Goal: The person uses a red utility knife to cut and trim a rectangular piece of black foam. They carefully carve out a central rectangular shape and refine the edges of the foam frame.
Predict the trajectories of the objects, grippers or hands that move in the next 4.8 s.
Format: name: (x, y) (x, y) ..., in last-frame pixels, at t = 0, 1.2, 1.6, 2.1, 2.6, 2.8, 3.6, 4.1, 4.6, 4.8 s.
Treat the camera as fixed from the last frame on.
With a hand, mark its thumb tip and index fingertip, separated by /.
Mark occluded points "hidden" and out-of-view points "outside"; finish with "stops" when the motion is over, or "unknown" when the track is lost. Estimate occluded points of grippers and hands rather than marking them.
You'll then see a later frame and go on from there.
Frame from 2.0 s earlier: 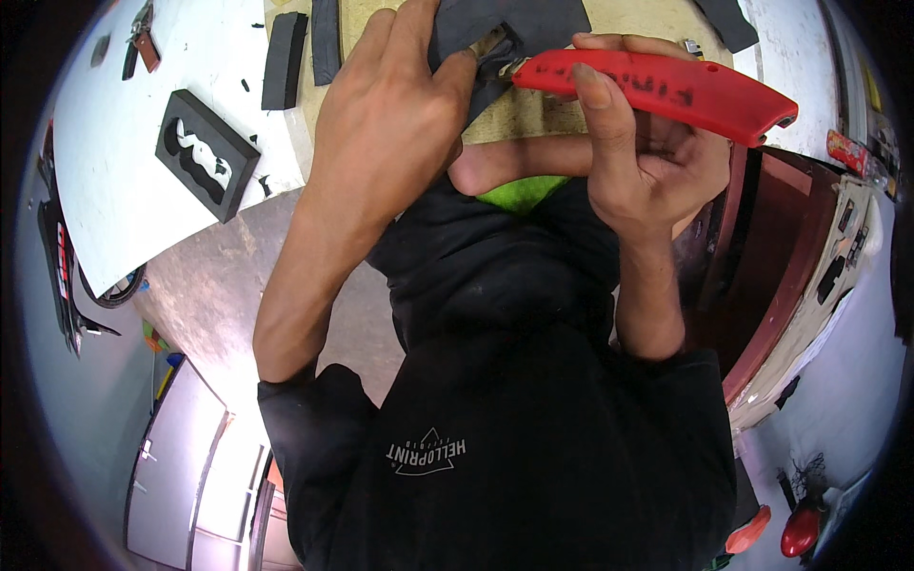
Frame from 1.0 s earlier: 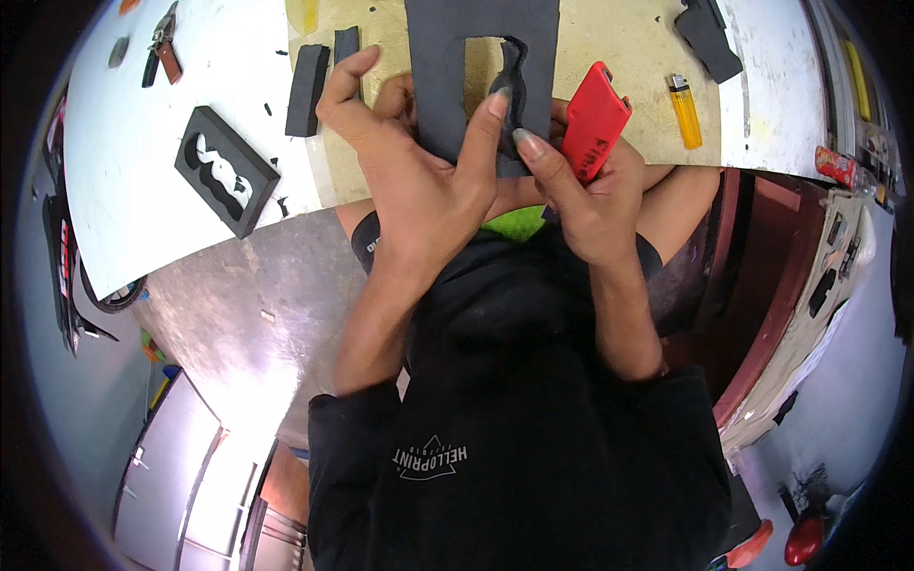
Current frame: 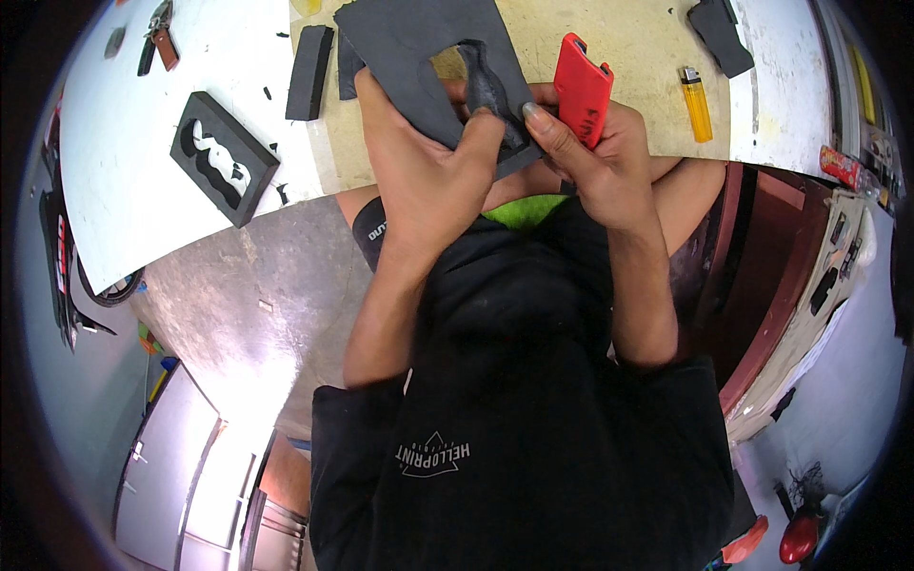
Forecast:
red utility knife: (581, 97) (580, 93) (582, 86) (584, 99) (663, 139) (692, 146) (579, 179) (559, 187) (552, 210) (576, 207)
left hand: (487, 103)/(428, 60) (491, 107)/(433, 52) (491, 104)/(452, 67) (487, 98)/(431, 64) (479, 84)/(425, 64) (471, 81)/(420, 61) (473, 85)/(429, 59) (470, 86)/(426, 60) (466, 88)/(416, 63) (469, 88)/(416, 62)
right hand: (526, 118)/(516, 101) (522, 118)/(518, 94) (522, 112)/(521, 91) (521, 120)/(520, 94) (676, 89)/(644, 82) (731, 137)/(705, 88) (552, 182)/(575, 131) (524, 185)/(547, 138) (522, 210)/(552, 169) (545, 209)/(577, 164)

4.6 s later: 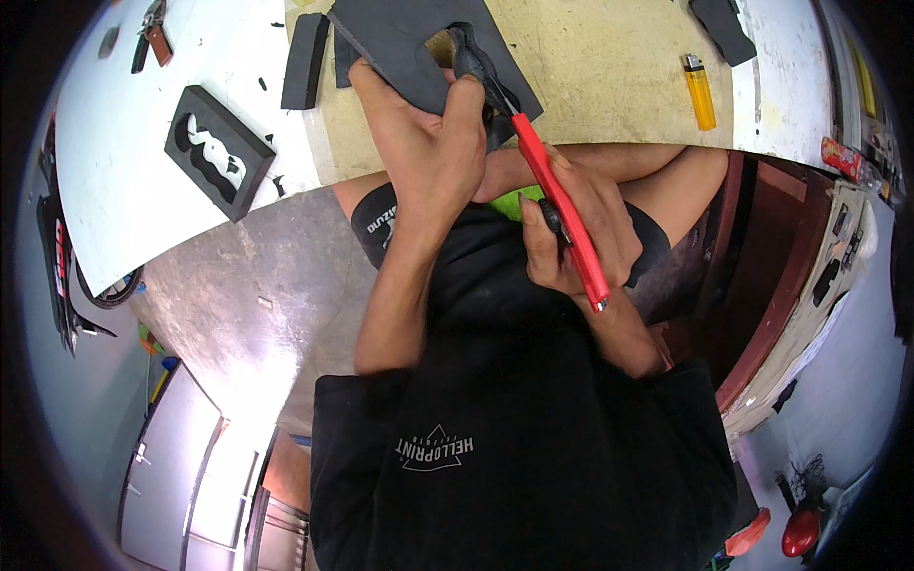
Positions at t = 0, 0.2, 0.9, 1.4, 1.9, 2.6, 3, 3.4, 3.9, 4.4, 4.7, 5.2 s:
red utility knife: (557, 197) (582, 193) (583, 163) (564, 195) (596, 193) (597, 192) (596, 193) (602, 202) (612, 183) (618, 137) (623, 146) (637, 155)
black foam frame with rectangular cutout: (426, 49) (425, 48) (426, 49) (425, 53) (430, 50) (441, 55) (457, 59) (461, 60) (451, 45) (493, 26) (500, 27) (519, 32)
left hand: (467, 73)/(415, 49) (470, 74)/(415, 48) (467, 76)/(417, 50) (469, 81)/(420, 53) (467, 77)/(418, 49) (474, 80)/(427, 57) (483, 83)/(441, 59) (485, 89)/(446, 64) (484, 66)/(424, 39) (526, 93)/(461, 26) (520, 96)/(467, 37) (521, 101)/(479, 56)
right hand: (526, 198)/(557, 155) (549, 196)/(582, 149) (539, 166)/(569, 111) (531, 191)/(564, 146) (562, 195)/(585, 147) (557, 197)/(577, 146) (556, 191)/(572, 137) (562, 192)/(581, 145) (571, 178)/(590, 125) (573, 129)/(599, 88) (581, 135)/(605, 102) (593, 139)/(615, 111)

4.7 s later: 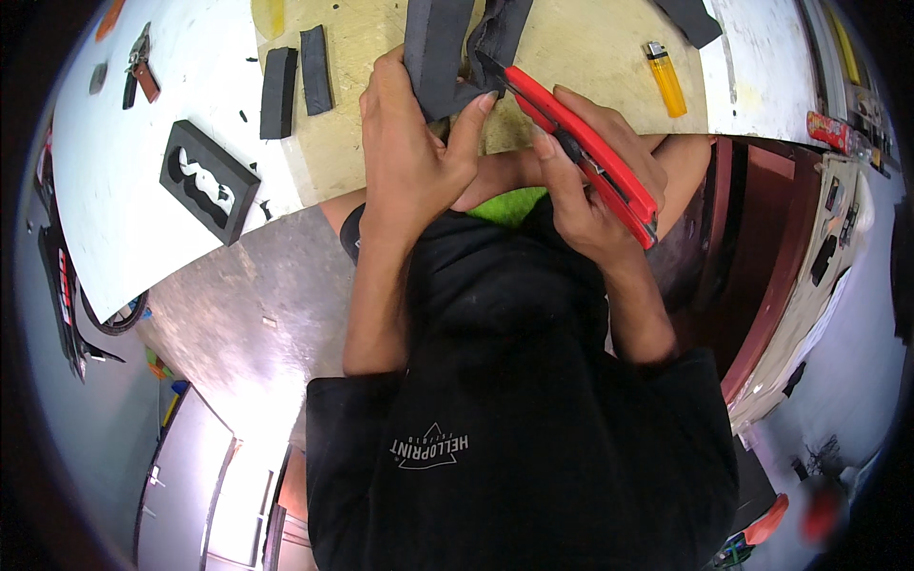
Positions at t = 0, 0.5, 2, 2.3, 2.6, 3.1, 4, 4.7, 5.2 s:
red utility knife: (581, 143) (595, 150) (571, 168) (547, 179) (565, 160) (563, 151) (565, 166) (558, 189) (558, 185)
black foam frame with rectangular cutout: (457, 40) (476, 43) (458, 46) (430, 62) (435, 46) (417, 41) (414, 42) (421, 43) (421, 46)
left hand: (483, 104)/(426, 53) (485, 109)/(439, 71) (480, 117)/(431, 78) (437, 28)/outside (448, 41)/outside (459, 84)/(408, 69) (455, 93)/(404, 69) (456, 99)/(403, 74) (454, 104)/(401, 77)
right hand: (538, 136)/(559, 101) (549, 139)/(569, 109) (525, 161)/(550, 121) (512, 181)/(537, 134) (525, 169)/(547, 122) (520, 157)/(541, 106) (529, 174)/(552, 124) (522, 187)/(549, 139) (523, 184)/(548, 137)

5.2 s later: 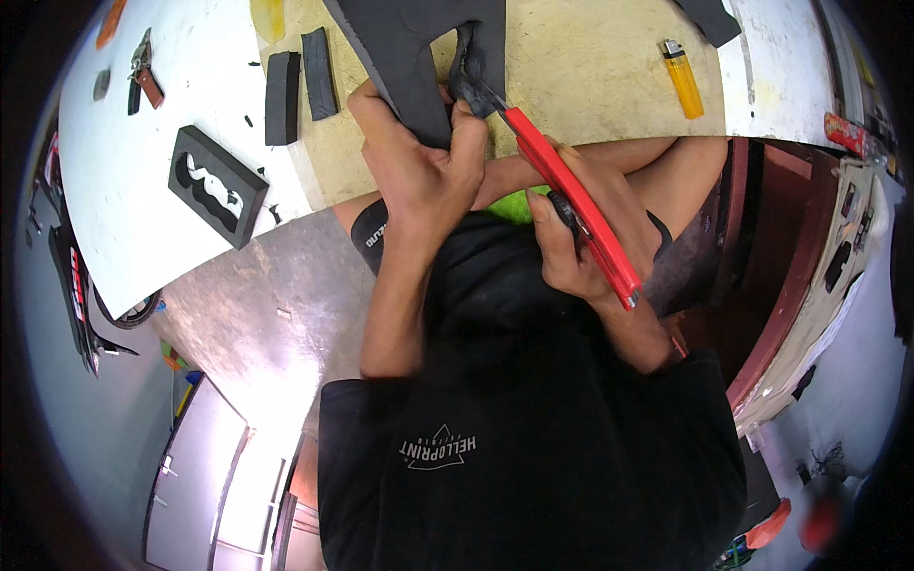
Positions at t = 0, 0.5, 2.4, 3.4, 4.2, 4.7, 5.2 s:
red utility knife: (568, 193) (565, 202) (570, 194) (587, 226) (575, 199) stops
black foam frame with rectangular cutout: (426, 46) (433, 48) (439, 55) (433, 54) (460, 33) (431, 43) (412, 39)
left hand: (462, 105)/(406, 79) (465, 106)/(409, 79) (467, 108)/(407, 80) (464, 105)/(404, 79) (476, 110)/(423, 69) (489, 97)/(444, 72) (461, 73)/(444, 61)
right hand: (532, 191)/(558, 144) (528, 198)/(556, 156) (533, 187)/(557, 148) (551, 225)/(573, 182) (555, 221)/(568, 179) (547, 219)/(554, 179) (544, 211)/(553, 168)

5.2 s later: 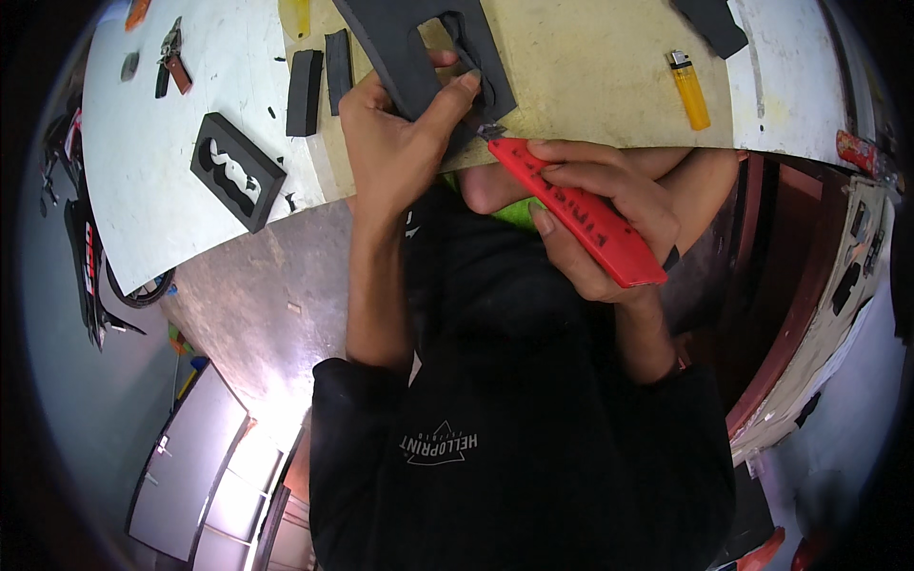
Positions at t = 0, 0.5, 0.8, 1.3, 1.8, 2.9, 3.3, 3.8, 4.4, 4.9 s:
red utility knife: (571, 204) (575, 200) (547, 199) (555, 220) (552, 217) (622, 265) (604, 229) (632, 240) (602, 169) (617, 183)
black foam frame with rectangular cutout: (426, 46) (431, 54) (434, 55) (450, 65) (455, 67) (450, 69) (454, 74) (475, 78) (465, 68) (468, 104)
wavy black foam strip: hidden hidden hidden hidden hidden hidden hidden (489, 92) (492, 97) (514, 140)
left hand: (470, 78)/(456, 68) (488, 87)/(461, 70) (486, 89)/(463, 72) (501, 102)/(473, 79) (500, 103)/(476, 81) (503, 108)/(472, 79) (481, 119)/(458, 84) (478, 112)/(455, 83) (491, 118)/(472, 101) (385, 112)/(463, 80)
right hand: (543, 212)/(551, 170) (540, 203)/(547, 157) (519, 198)/(526, 151) (532, 214)/(536, 167) (523, 210)/(526, 162) (600, 268)/(621, 220) (582, 238)/(595, 192) (638, 261)/(639, 209) (544, 145)/(541, 126) (567, 160)/(558, 153)

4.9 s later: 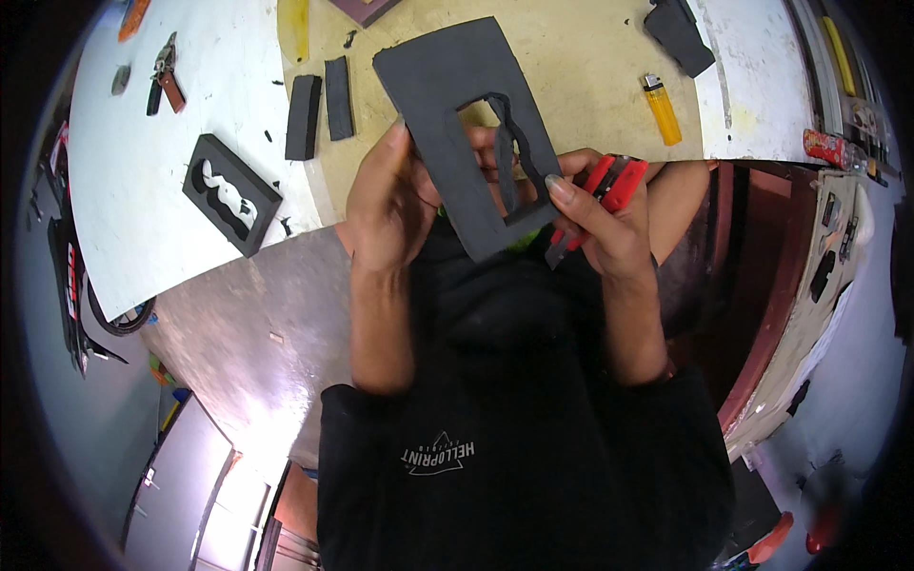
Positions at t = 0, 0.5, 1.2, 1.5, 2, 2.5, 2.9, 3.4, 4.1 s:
red utility knife: (600, 200) (614, 204) (613, 203) (610, 203) (611, 203) (670, 194) (682, 178) (663, 182) (645, 159)
black foam frame with rectangular cutout: (464, 131) (460, 147) (457, 149) (456, 153) (460, 161) (518, 145) (511, 139) (518, 105) (515, 98)
wavy black foam strip: (506, 164) (488, 148) (469, 141) (463, 139) (459, 149) (422, 210) (386, 81) (401, 71) (401, 71)
left hand: (388, 138)/(458, 109) (495, 171)/(467, 129) (498, 164)/(473, 144) (471, 159)/(449, 152) (467, 180)/(446, 174) (452, 197)/(445, 186) (371, 107)/(361, 61) (429, 131)/(412, 69) (430, 158)/(443, 97)
right hand: (554, 181)/(545, 175) (561, 200)/(553, 198) (555, 193)/(550, 196) (550, 194)/(546, 202) (555, 199)/(550, 201) (615, 191)/(606, 178) (612, 190)/(615, 159) (721, 124)/(662, 108) (636, 204)/(632, 147)

